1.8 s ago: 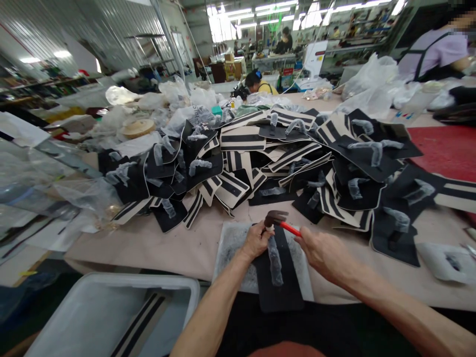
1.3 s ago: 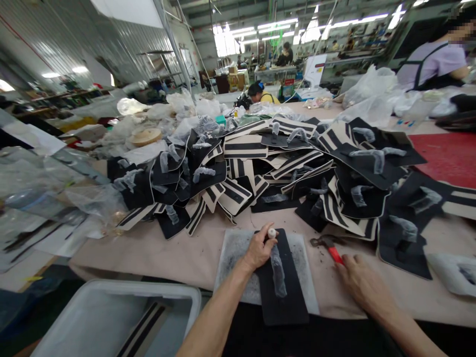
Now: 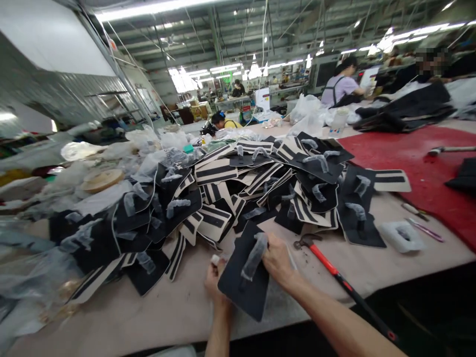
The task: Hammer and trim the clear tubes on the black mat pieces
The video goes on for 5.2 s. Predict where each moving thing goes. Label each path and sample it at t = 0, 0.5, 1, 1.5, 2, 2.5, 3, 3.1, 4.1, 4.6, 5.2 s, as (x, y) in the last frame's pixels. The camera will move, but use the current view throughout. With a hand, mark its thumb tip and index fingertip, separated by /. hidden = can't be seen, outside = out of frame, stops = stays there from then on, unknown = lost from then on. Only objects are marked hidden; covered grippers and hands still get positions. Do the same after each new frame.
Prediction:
red-handled claw hammer: (336, 275) (336, 275) (336, 275) (336, 275) (336, 275) (336, 275) (336, 275) (336, 275) (286, 241) (285, 233) (321, 256)
white-topped punch tool: hidden (223, 265) (224, 265) (224, 265) (225, 262) (244, 245) (247, 246) (248, 245) (256, 249) stops
black mat piece with clear tube: (248, 270) outside stops
black mat piece with clear tube: (214, 223) (214, 223) (214, 213) (266, 274) (271, 281) (271, 286) (271, 284) (272, 284) (274, 288) stops
right hand: (259, 242)/(254, 245) (221, 249)/(220, 247) (221, 210)/(222, 211) (281, 316)/(273, 313) (259, 272)/(259, 255) (258, 277)/(261, 262) (260, 273)/(261, 263) (259, 274)/(260, 261) (282, 245)/(289, 252) (281, 240)/(288, 247) (314, 252)/(323, 266)

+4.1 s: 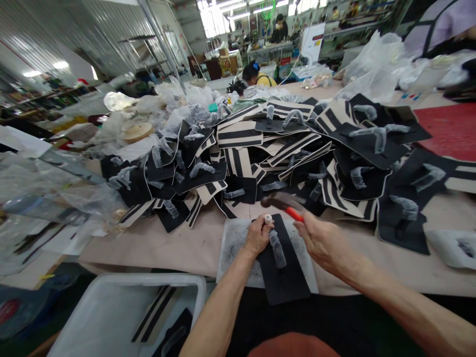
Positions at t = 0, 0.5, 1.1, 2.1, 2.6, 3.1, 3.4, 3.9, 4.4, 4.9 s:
red-handled claw hammer: (305, 221) (305, 212) (338, 242) (351, 258) (351, 258) (351, 258) (351, 258) (351, 258) (351, 258) (349, 266)
white-topped punch tool: (268, 220) (269, 221) (268, 222) (268, 221) (238, 198) (243, 214) (259, 212) (266, 215) (271, 218) (274, 218)
black mat piece with clear tube: (281, 259) (281, 259) (281, 259) (278, 260) (272, 248) (281, 254) (283, 258) stops
left hand: (270, 224)/(273, 221) (270, 225)/(273, 221) (270, 225)/(270, 215) (273, 224)/(272, 221) (247, 198)/(243, 196) (252, 214)/(249, 214) (266, 213)/(265, 211) (271, 215)/(271, 214) (276, 220)/(277, 218) (277, 223)/(280, 222)
right hand: (299, 224)/(304, 233) (299, 219)/(305, 228) (332, 237)/(337, 252) (274, 236)/(269, 235) (280, 234)/(272, 224) (281, 245)/(289, 246) (272, 259)/(280, 238) (273, 257)/(278, 240) (284, 258)/(287, 235) (336, 258)/(340, 264)

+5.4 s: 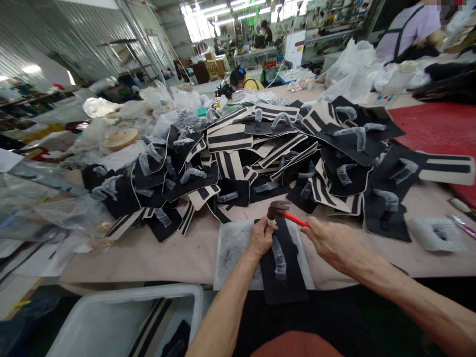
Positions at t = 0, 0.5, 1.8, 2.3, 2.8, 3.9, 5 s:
red-handled claw hammer: (311, 227) (321, 212) (335, 249) stops
white-topped punch tool: (270, 222) (271, 218) (269, 222) (228, 232) hidden (229, 229) (254, 215)
black mat piece with clear tube: (282, 261) (282, 261) (279, 262) (273, 221) (176, 329) stops
black mat piece with clear tube: (232, 194) (232, 194) (232, 194) (232, 194) (230, 195) (277, 246) (274, 258)
left hand: (273, 225)/(276, 224) (272, 225)/(276, 225) (281, 224)/(274, 227) (235, 228)/(236, 233) (234, 230)/(236, 225) (236, 228)/(236, 230) (259, 215)/(258, 214)
right hand: (304, 228)/(312, 234) (308, 219)/(311, 227) (275, 244)/(264, 237) (275, 206)/(273, 202) (208, 230)/(214, 218) (277, 254)/(278, 238) (260, 248)/(266, 242)

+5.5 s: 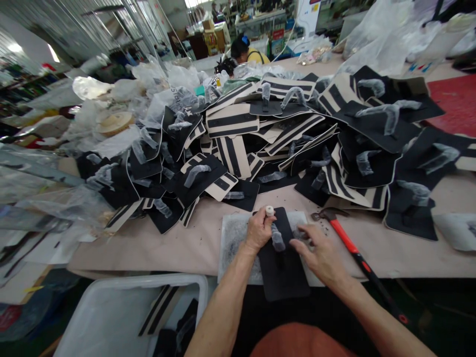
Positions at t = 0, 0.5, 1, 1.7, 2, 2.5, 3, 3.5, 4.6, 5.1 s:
red-handled claw hammer: (352, 248) (350, 255) (318, 208) (323, 217) (348, 237) (356, 250) (356, 250) (356, 250) (356, 250) (353, 248)
white-topped punch tool: (270, 212) (269, 213) (269, 214) (268, 213) (270, 215) (269, 214) (250, 183) (247, 210) (262, 210) (268, 214)
left hand: (271, 216)/(274, 213) (272, 218)/(275, 215) (272, 219)/(275, 216) (272, 220)/(275, 217) (272, 220)/(275, 208) (273, 219)/(274, 215) (265, 187)/(258, 183) (256, 209)/(253, 206) (269, 212)/(267, 211) (272, 218)/(274, 215)
right hand: (296, 240)/(298, 228) (336, 244)/(338, 252) (308, 214)/(310, 220) (317, 220)/(323, 233) (341, 233)/(342, 237) (278, 236)/(266, 229) (281, 236)/(269, 227) (279, 251)/(284, 228) (270, 252)/(274, 238) (346, 244)/(350, 246)

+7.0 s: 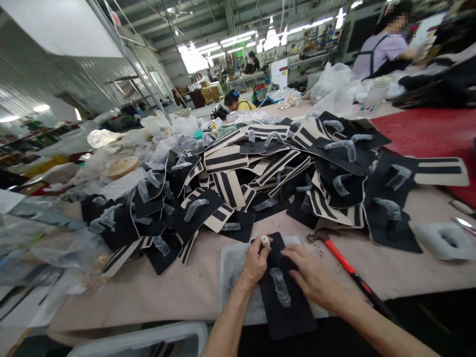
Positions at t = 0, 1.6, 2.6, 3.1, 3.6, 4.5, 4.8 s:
red-handled claw hammer: (351, 271) (351, 271) (351, 271) (351, 271) (351, 271) (344, 271) (313, 253)
white-topped punch tool: (266, 241) hidden (239, 249) (267, 235) (266, 236) (274, 241) (274, 245)
black mat piece with clear tube: (237, 226) (229, 229) (285, 278) (290, 286) stops
left hand: (268, 247)/(270, 237) (243, 249)/(245, 251) (245, 248)/(246, 250) (273, 235)/(270, 231) (272, 238)/(271, 236) (277, 248)/(280, 244) (277, 248)/(280, 245)
right hand: (298, 269)/(284, 255) (230, 236)/(229, 227) (281, 288)/(275, 261) (286, 287)/(278, 272) (283, 284)/(278, 270) (333, 261)/(337, 273) (309, 251)/(318, 258)

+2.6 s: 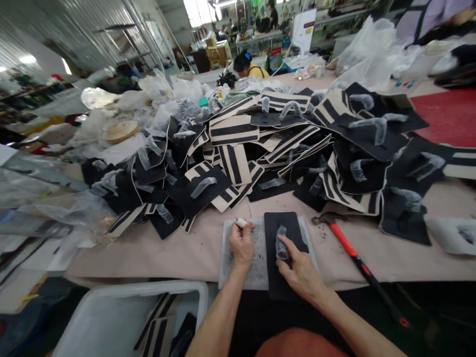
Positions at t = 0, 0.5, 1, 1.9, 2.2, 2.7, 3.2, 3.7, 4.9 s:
red-handled claw hammer: (354, 255) (354, 255) (354, 255) (348, 254) (323, 234) (335, 212) (346, 242) (352, 257) (352, 257)
white-topped punch tool: (242, 223) (272, 213) (270, 214) (278, 219) (278, 223) (277, 219) (279, 222) (278, 223) (232, 208)
black mat piece with clear tube: (286, 254) (289, 261) (289, 261) (291, 263) (291, 263) (291, 263) (291, 263) (288, 265) (280, 247)
left hand: (248, 223)/(248, 225) (278, 213)/(275, 209) (276, 216)/(275, 214) (281, 226)/(283, 223) (280, 226)/(283, 224) (281, 227)/(283, 223) (281, 228)/(282, 218) (279, 228)/(284, 221) (243, 209)/(241, 211)
right hand: (281, 262)/(277, 238) (286, 262)/(279, 248) (284, 259)/(279, 246) (339, 243)/(340, 254) (319, 232)/(326, 239) (327, 221)/(328, 229) (340, 237)/(348, 253) (281, 247)/(272, 243) (287, 237)/(287, 225)

